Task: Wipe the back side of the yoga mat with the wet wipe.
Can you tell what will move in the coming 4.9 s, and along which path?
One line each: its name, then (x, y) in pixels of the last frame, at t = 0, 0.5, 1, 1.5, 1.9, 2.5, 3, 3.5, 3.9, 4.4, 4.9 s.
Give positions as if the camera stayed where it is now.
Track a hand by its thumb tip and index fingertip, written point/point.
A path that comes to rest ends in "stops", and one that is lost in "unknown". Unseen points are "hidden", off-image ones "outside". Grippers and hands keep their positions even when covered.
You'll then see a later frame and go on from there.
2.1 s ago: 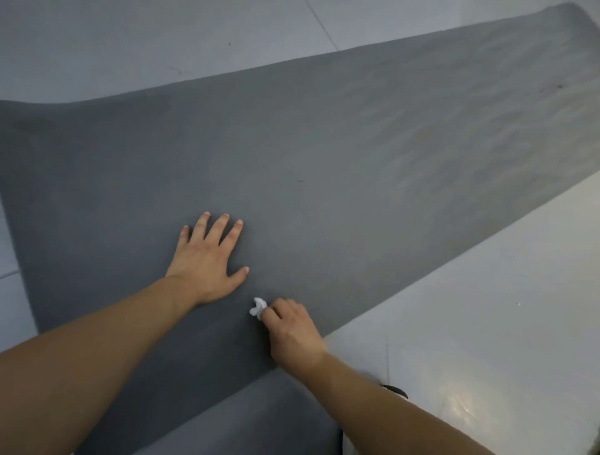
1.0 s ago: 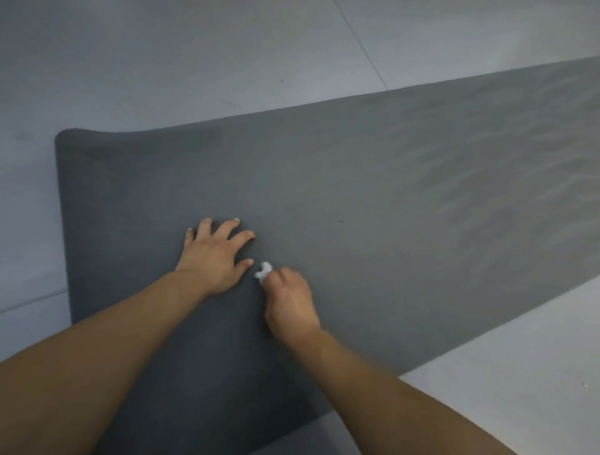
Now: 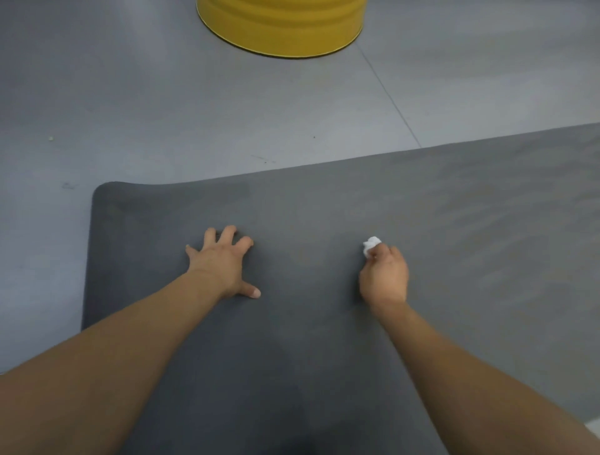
crumpled white wet wipe: (371, 246) (373, 223) (331, 206) (271, 207) (261, 190) (253, 174) (328, 159) (378, 196) (336, 216) (315, 199) (319, 201)
left hand: (261, 296)/(250, 242) (261, 298)/(252, 220) (259, 298)/(252, 221) (260, 298)/(250, 220) (258, 298)/(250, 220) (257, 298)/(250, 219) (259, 297)/(251, 219) (260, 297)/(251, 218) (272, 284)/(256, 233) (316, 214)/(317, 208) (319, 204)/(309, 212)
right hand: (377, 260)/(369, 254) (382, 233)/(378, 238) (343, 213)/(341, 222) (287, 220)/(281, 216) (268, 205)/(262, 196) (260, 185)/(253, 178) (334, 173)/(327, 166) (386, 211)/(376, 204) (344, 221)/(337, 220) (301, 222)/(326, 185) (331, 184)/(333, 193)

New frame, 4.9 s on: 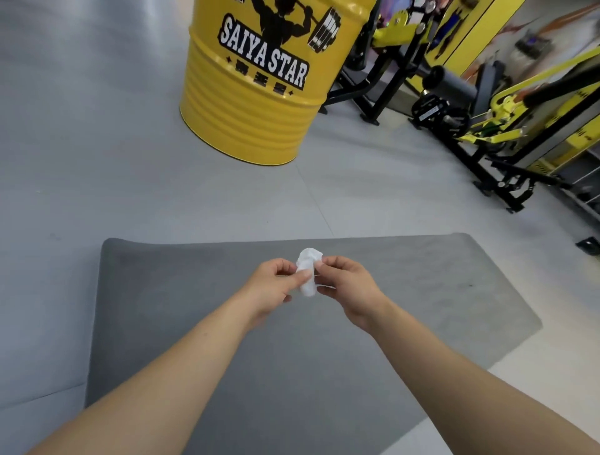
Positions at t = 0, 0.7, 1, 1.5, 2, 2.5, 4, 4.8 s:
crumpled white wet wipe: (307, 270) (315, 262) (339, 249) (359, 238) (365, 246) (363, 241) (292, 249) (266, 251)
left hand: (308, 271)/(301, 275) (316, 270)/(309, 259) (336, 252)/(332, 250) (361, 239)/(351, 242) (365, 249)/(356, 254) (358, 242)/(362, 241) (271, 268)/(251, 249) (269, 267)/(252, 249)
right hand: (315, 263)/(313, 267) (327, 250)/(323, 252) (349, 235)/(342, 238) (360, 230)/(351, 230) (371, 233)/(367, 233) (370, 239)/(363, 237) (298, 255)/(293, 253) (274, 262)/(270, 256)

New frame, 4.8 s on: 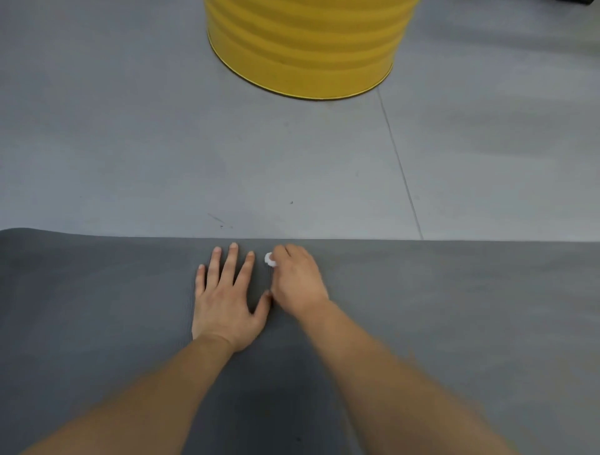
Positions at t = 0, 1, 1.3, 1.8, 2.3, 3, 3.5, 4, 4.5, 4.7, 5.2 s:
crumpled white wet wipe: (270, 259) (421, 247) (283, 279) (284, 295) (378, 290) (308, 336) (425, 352) (397, 387) (301, 444) (433, 421) (403, 449)
left hand: (266, 290)/(248, 252) (265, 289)/(247, 253) (263, 287)/(247, 252) (262, 287)/(251, 253) (261, 293)/(257, 262) (273, 297)/(260, 254) (270, 314)/(276, 283) (265, 388)/(272, 318) (256, 392)/(278, 359) (273, 426)/(280, 362) (276, 430)/(312, 389)
right hand: (280, 280)/(276, 267) (431, 265)/(424, 256) (300, 300)/(290, 285) (298, 315)/(290, 303) (387, 309)/(378, 303) (324, 356)/(316, 345) (432, 368)/(428, 358) (413, 426)/(402, 399) outside/(306, 448) outside/(436, 433) outside/(407, 454)

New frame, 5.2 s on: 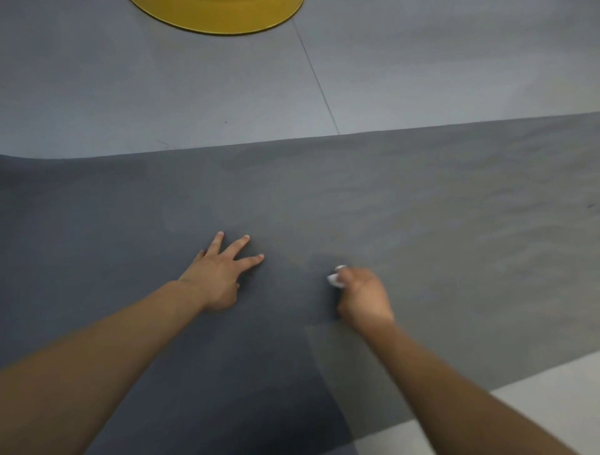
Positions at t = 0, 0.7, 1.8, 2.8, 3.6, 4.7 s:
crumpled white wet wipe: (336, 278) (372, 298) (288, 376) (448, 377) (422, 378) (540, 325)
left hand: (238, 281)/(262, 251) (257, 306)/(269, 257) (306, 338)/(341, 296) (346, 337)/(365, 303) (421, 321)/(421, 288) (418, 318)/(426, 274)
right hand: (349, 299)/(339, 281) (383, 318)/(375, 304) (292, 399)/(287, 387) (459, 398)/(450, 386) (429, 393)/(419, 390) (548, 340)/(541, 334)

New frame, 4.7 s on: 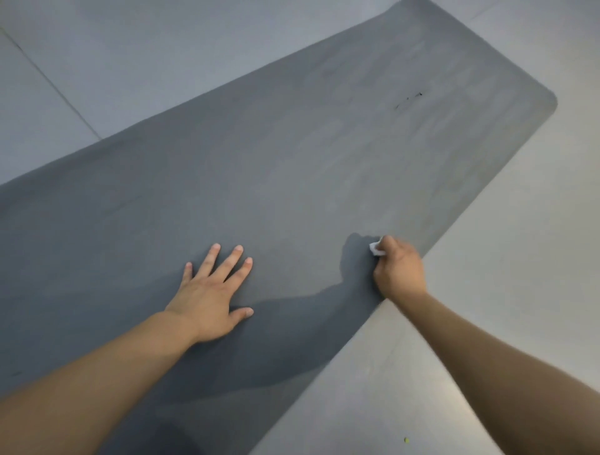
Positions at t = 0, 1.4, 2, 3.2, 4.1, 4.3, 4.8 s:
crumpled white wet wipe: (377, 248) (251, 245) (237, 216) (249, 192) (250, 193) (251, 193) (139, 242)
left hand: (254, 307)/(250, 255) (203, 264)/(168, 192) (174, 243)/(165, 189) (161, 241)/(138, 179) (133, 217)/(126, 171) (106, 235)/(96, 176) (106, 238)/(98, 179)
right hand: (387, 259)/(380, 256) (261, 256)/(252, 254) (248, 225)/(241, 225) (262, 192)/(256, 188) (257, 188)/(256, 187) (258, 188)/(258, 188) (155, 267)/(141, 255)

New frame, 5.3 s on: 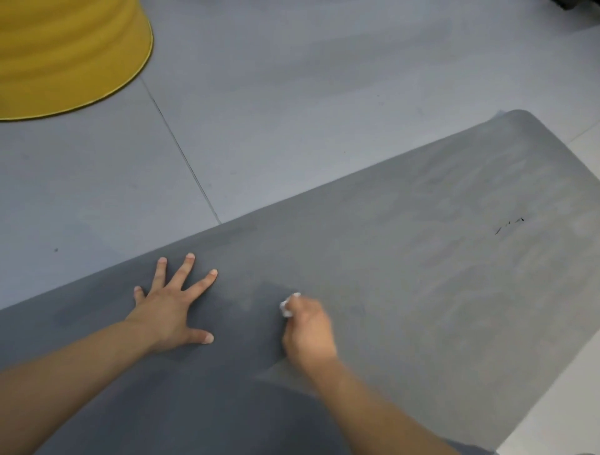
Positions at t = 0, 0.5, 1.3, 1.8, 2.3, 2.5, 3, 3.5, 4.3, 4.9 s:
crumpled white wet wipe: (288, 305) (334, 265) (245, 258) (270, 227) (279, 208) (212, 246) (301, 206) (379, 275) (567, 314) (482, 236)
left hand: (215, 340)/(215, 269) (214, 340)/(215, 269) (214, 339)/(214, 269) (213, 339)/(214, 269) (212, 340)/(213, 269) (213, 339)/(214, 269) (213, 339)/(214, 267) (263, 309)/(247, 268) (535, 337)/(492, 273) (494, 234)/(458, 182)
right hand: (298, 323)/(287, 315) (346, 275)/(337, 271) (258, 265)/(252, 263) (277, 232)/(273, 233) (290, 214)/(284, 210) (223, 261)/(216, 254) (315, 207)/(306, 202) (391, 277)/(380, 274) (574, 306)/(557, 296) (494, 232)/(476, 226)

